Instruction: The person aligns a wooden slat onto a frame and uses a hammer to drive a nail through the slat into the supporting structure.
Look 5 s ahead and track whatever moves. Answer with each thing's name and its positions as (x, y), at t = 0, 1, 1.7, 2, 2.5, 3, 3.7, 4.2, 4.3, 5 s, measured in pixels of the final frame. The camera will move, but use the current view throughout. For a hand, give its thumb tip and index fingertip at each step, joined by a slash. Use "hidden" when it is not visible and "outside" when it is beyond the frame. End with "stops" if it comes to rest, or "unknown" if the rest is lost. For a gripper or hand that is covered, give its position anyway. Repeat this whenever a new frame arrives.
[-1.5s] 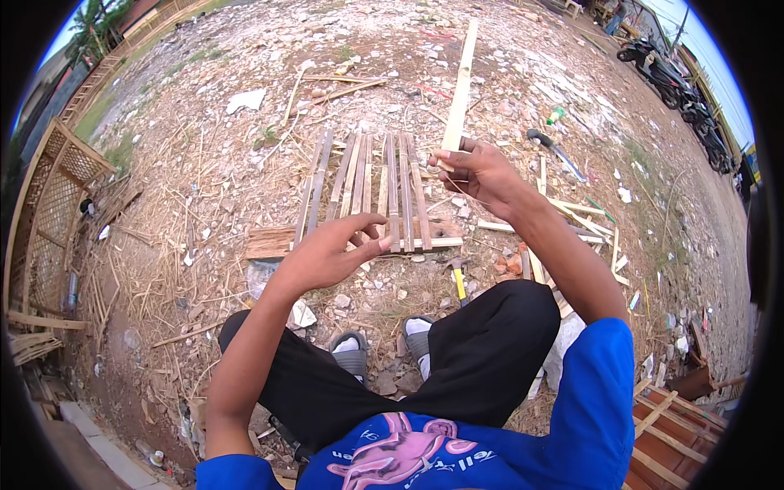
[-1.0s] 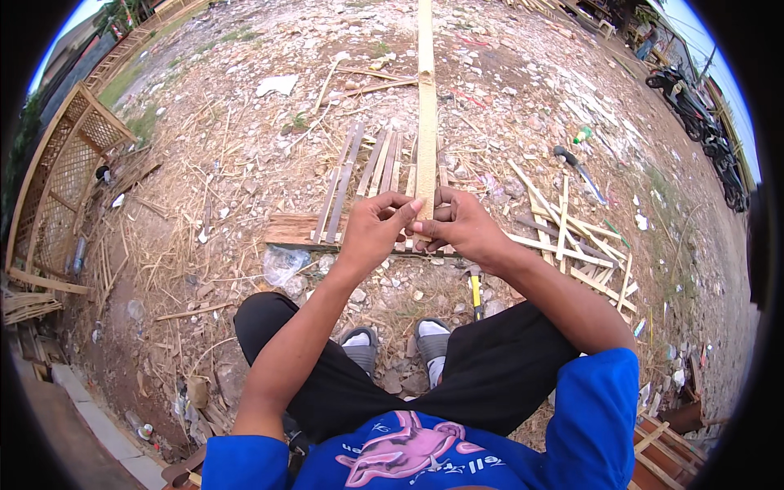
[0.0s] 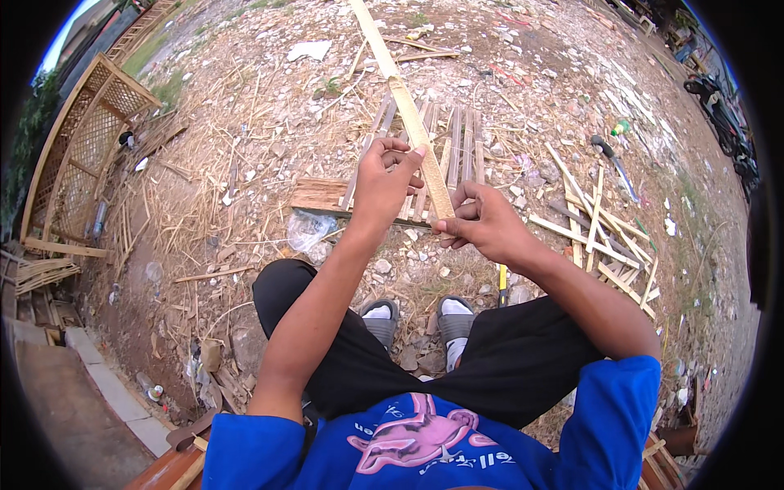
long split bamboo slat: (402, 98) (425, 114) (387, 112) (441, 106) (383, 135) (368, 137) (365, 142) (357, 148) (356, 148) (423, 124)
left hand: (420, 144)/(410, 153) (437, 167)/(437, 178) (328, 110)/(334, 117) (239, 128)/(254, 124) (337, 105)/(356, 129) (311, 113)/(330, 139) (255, 114)/(284, 118) (248, 114)/(280, 142) (236, 118)/(272, 144) (188, 149)/(167, 188)
right hand: (439, 223)/(451, 215) (449, 216)/(447, 198) (463, 189)/(461, 196) (500, 182)/(495, 185) (486, 211)/(477, 211) (477, 208)/(470, 210) (482, 208)/(477, 208) (481, 208)/(476, 212) (479, 209)/(475, 212) (528, 204)/(522, 215)

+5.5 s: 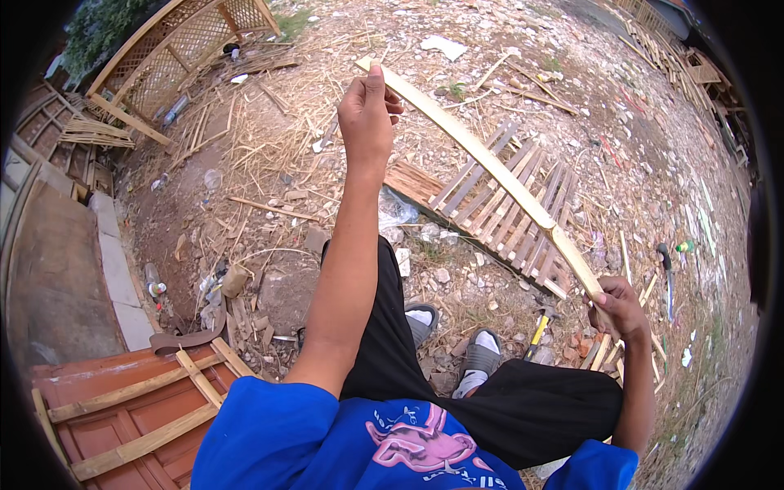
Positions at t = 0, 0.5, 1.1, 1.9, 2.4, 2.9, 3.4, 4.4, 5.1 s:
long split bamboo slat: (514, 187) (519, 195) (556, 152) (523, 146) (537, 162) (521, 148) (488, 127) (534, 153) (571, 174)
left hand: (377, 70)/(392, 95) (373, 81)/(378, 106) (408, 82)/(373, 71) (543, 193)/(540, 192) (541, 214)/(539, 212) (533, 194)/(529, 195) (511, 162)/(504, 161) (536, 185)/(526, 180) (554, 235)/(544, 221)
right hand: (597, 297)/(588, 301) (591, 290)/(587, 297) (587, 253)/(583, 250) (543, 231)/(563, 192) (586, 211)/(580, 231) (592, 227)/(595, 239) (555, 210)/(553, 186) (546, 230)/(553, 223) (584, 208)/(577, 208)

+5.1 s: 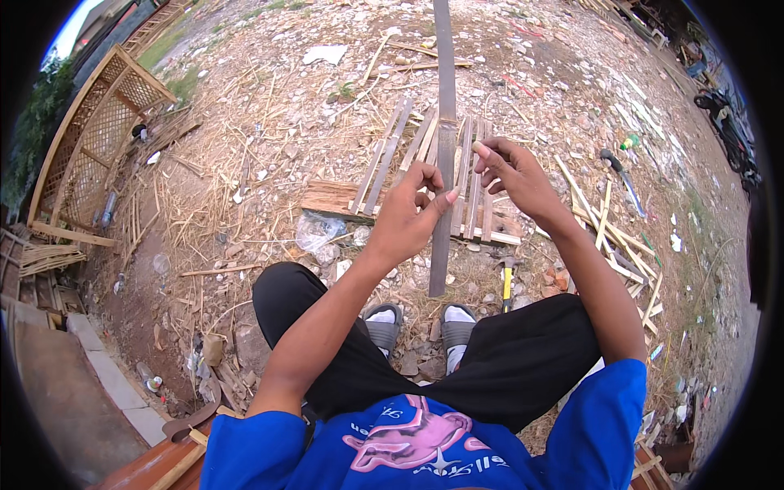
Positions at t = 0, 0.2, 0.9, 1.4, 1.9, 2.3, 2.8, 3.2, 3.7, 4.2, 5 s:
long split bamboo slat: (447, 129) (486, 144) (491, 145) (476, 143) (457, 125) (495, 140) (495, 143) (468, 130) (506, 150) (517, 178) (510, 184)
left hand: (453, 195)/(438, 186) (473, 221)/(460, 210) (470, 223)/(459, 212) (461, 204)/(447, 195) (436, 199)/(421, 184) (455, 222)/(447, 202) (456, 221)/(448, 203) (439, 210)/(429, 192) (454, 219)/(456, 203) (452, 228)/(458, 218) (448, 230)/(459, 220)
right hand: (477, 155)/(476, 157) (492, 131)/(483, 147) (502, 137)/(494, 149) (495, 142)/(498, 159) (499, 143)/(500, 158) (503, 131)/(500, 160) (501, 138)/(500, 161) (541, 121)/(535, 144) (558, 122)/(557, 125) (538, 159)/(541, 147) (532, 142)/(529, 150)

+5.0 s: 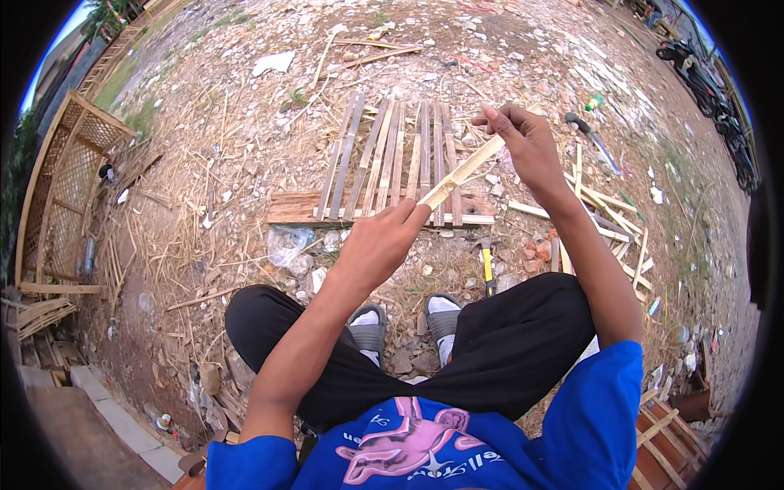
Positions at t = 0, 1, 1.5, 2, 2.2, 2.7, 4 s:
long split bamboo slat: (468, 168) (474, 161) (480, 176) (475, 175) (468, 173) (376, 149) (396, 145)
left hand: (410, 226)/(419, 214) (421, 228)/(428, 209) (423, 234)/(432, 214) (421, 237)/(427, 213) (411, 233)/(417, 208) (230, 148)/(240, 116) (295, 75)/(353, 98)
right hand: (485, 120)/(483, 129) (536, 108)/(533, 133) (525, 126)/(532, 123) (512, 136)/(522, 124) (466, 193)/(465, 161) (419, 175)/(421, 150) (500, 324)/(508, 322)

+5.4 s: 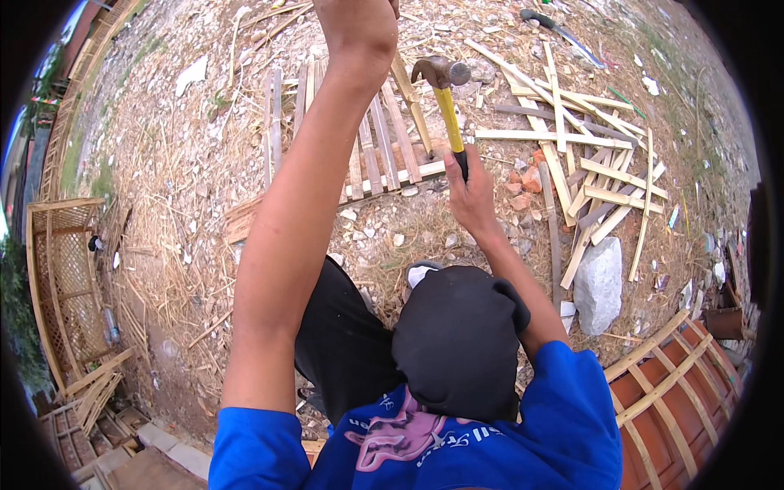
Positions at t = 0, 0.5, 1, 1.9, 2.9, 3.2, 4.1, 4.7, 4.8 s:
long split bamboo slat: (404, 83) (385, 85) (379, 88) (382, 87) (348, 96) (354, 68) (336, 104) (343, 88) (374, 98)
claw hammer with yellow and black handle: (450, 119) (465, 106) (465, 97) (447, 129) (478, 196) (540, 127) (300, 60) (406, 30) (458, 74)
left hand: outside outside outside outside (198, 51)/(208, 36) (137, 117)/(134, 103) (174, 92)/(249, 17) (345, 46)/(359, 38) (380, 51)/(379, 43)
right hand: (447, 154)/(453, 158) (450, 137)/(456, 136) (450, 132)/(455, 133) (444, 154)/(451, 154) (477, 220)/(483, 220) (506, 140)/(490, 125) (338, 122)/(352, 108) (400, 105)/(401, 102) (437, 123)/(433, 126)

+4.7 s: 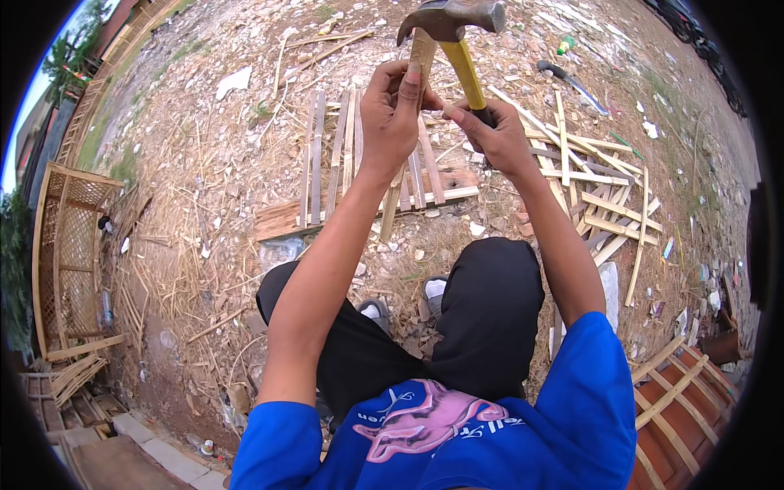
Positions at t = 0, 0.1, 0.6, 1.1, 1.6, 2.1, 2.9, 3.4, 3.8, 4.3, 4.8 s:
long split bamboo slat: (412, 104) (429, 116) (448, 112) (450, 106) (458, 102) (462, 102) (468, 112) (461, 114) (456, 107) (459, 102) (438, 97)
claw hammer with yellow and black handle: (466, 71) (490, 103) (541, 195) (498, 195) (469, 171) (489, 196) (492, 156) (475, 159) (496, 154) (491, 161) (481, 174)
left hand: (421, 75)/(426, 72) (440, 83)/(435, 77) (432, 57)/(441, 82) (437, 19)/(440, 26) outside outside outside outside outside outside outside
right hand: (448, 123)/(445, 124) (472, 139)/(466, 144) (520, 207)/(516, 223) (484, 208)/(483, 222) (464, 180)/(466, 190) (484, 209)/(485, 214) (471, 157)/(470, 165) (469, 165)/(474, 177) (471, 147)/(475, 167) (467, 160)/(474, 176) (479, 197)/(482, 203)

